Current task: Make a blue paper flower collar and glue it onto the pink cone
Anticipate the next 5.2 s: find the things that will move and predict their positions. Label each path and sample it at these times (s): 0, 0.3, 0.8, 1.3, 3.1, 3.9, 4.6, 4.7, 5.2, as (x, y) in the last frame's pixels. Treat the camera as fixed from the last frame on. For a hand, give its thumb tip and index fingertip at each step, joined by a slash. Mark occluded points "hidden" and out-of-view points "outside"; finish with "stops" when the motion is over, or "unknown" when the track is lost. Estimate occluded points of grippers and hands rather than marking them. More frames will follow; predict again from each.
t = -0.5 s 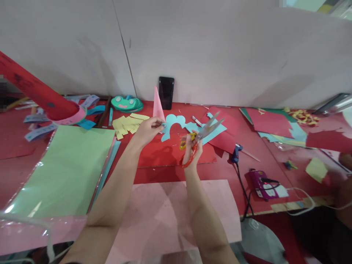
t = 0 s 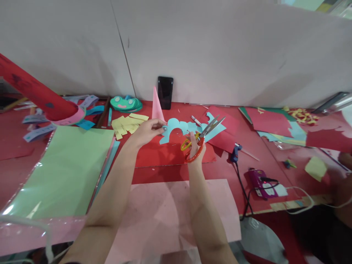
blue paper flower collar: (177, 128) (176, 129) (174, 129) (172, 128) (158, 121) (157, 120) (166, 119) (167, 117) (172, 115)
scissors with red and yellow handles: (200, 138) (200, 138) (200, 138) (198, 138) hidden (189, 144) stops
left hand: (169, 129)/(167, 128) (167, 130)/(166, 129) (165, 131)/(166, 127) (163, 129)/(164, 125) (153, 122)/(153, 117) (153, 118)/(148, 118) (156, 115)/(160, 115) (157, 114)/(161, 113) (153, 109)/(162, 117)

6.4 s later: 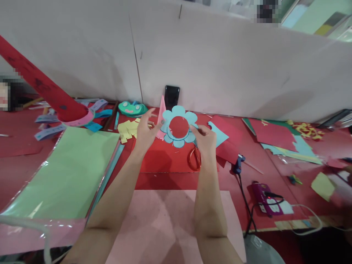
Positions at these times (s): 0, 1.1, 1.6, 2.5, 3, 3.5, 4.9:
blue paper flower collar: (179, 126) (208, 121) (213, 119) (188, 117) (174, 144) (172, 152) (172, 156)
pink paper cone: (162, 117) (173, 121) (174, 136) (174, 145) (177, 140) (177, 140) (178, 144)
left hand: (163, 122)/(157, 112) (168, 134)/(173, 130) (170, 139)/(167, 133) (179, 146)/(181, 129) (166, 133)/(167, 123) (165, 139)/(168, 132) (170, 159)/(173, 151)
right hand: (190, 125)/(191, 130) (218, 120)/(214, 124) (226, 121)/(222, 125) (203, 121)/(200, 124) (184, 140)/(186, 145) (183, 152)/(185, 153) (178, 160)/(175, 146)

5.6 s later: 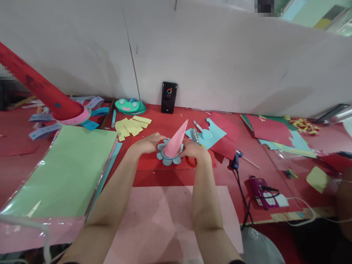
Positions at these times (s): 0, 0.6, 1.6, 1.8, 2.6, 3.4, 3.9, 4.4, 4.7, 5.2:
blue paper flower collar: (170, 153) (172, 154) (167, 130) (165, 124) (170, 135) (167, 145) (168, 143) (168, 137) (168, 134) (171, 122)
pink paper cone: (175, 142) (177, 143) (162, 126) (158, 121) (161, 118) (167, 132) stops
right hand: (180, 156)/(175, 142) (182, 153)/(178, 147) (189, 126)/(187, 124) (187, 125)/(185, 124) (184, 124)/(182, 131) (178, 139)/(180, 140) (180, 138)/(181, 139) unknown

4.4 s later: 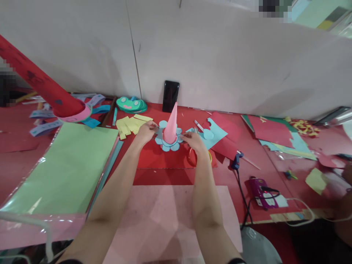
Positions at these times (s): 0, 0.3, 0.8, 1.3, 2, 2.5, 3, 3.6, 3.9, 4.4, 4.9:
blue paper flower collar: (169, 136) (170, 133) (174, 121) (174, 119) (178, 121) (194, 122) (193, 120) (177, 121) (174, 123) (174, 123) (175, 120)
left hand: (159, 129)/(158, 128) (160, 126)/(159, 124) (158, 111)/(156, 115) (158, 111)/(155, 114) (159, 111)/(159, 114) (158, 117)/(151, 113) unknown

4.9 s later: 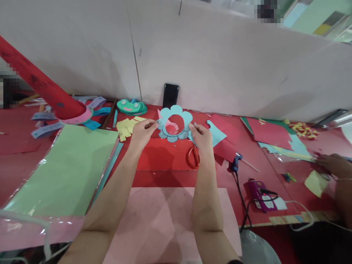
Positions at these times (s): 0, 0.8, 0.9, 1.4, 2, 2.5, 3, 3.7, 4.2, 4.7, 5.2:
blue paper flower collar: (175, 123) (174, 123) (175, 119) (176, 119) (173, 125) (167, 120) (170, 116) (163, 136) (157, 147) (164, 137) (172, 129)
scissors with red and yellow handles: (194, 150) (194, 150) (194, 150) (194, 150) (194, 150) (197, 147) (198, 148) (201, 136) (182, 123) (193, 125) (204, 129)
left hand: (159, 122)/(158, 126) (158, 124)/(158, 128) (158, 124)/(159, 126) (163, 126)/(160, 122) (164, 129)/(158, 134) (158, 124)/(153, 129) (158, 121)/(155, 126) (155, 130)/(160, 128) (158, 136)/(163, 135) (166, 130)/(164, 130) (168, 137)/(164, 136)
right hand: (190, 124)/(188, 128) (189, 124)/(187, 129) (188, 125)/(188, 129) (186, 127)/(189, 125) (185, 129)/(186, 128) (198, 155)/(201, 152) (198, 158)/(202, 153) (188, 135)/(189, 141) (167, 126)/(175, 131) (175, 124)/(184, 130) (188, 122)/(194, 130)

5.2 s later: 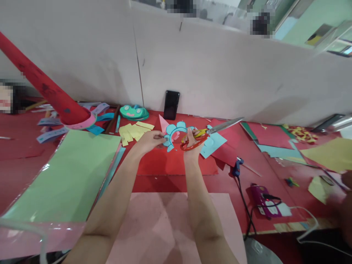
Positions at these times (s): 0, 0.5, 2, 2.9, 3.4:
blue paper flower collar: (174, 133) (174, 126) (166, 118) (166, 122) (165, 122)
scissors with red and yellow handles: (206, 133) (205, 131) (170, 151) stops
left hand: (170, 141)/(166, 140) (166, 135)/(164, 134) (162, 128)/(161, 126) stops
right hand: (189, 126)/(195, 135) (194, 126)/(194, 133) (164, 155)/(163, 159) (164, 154)/(164, 160) (164, 156)/(166, 162)

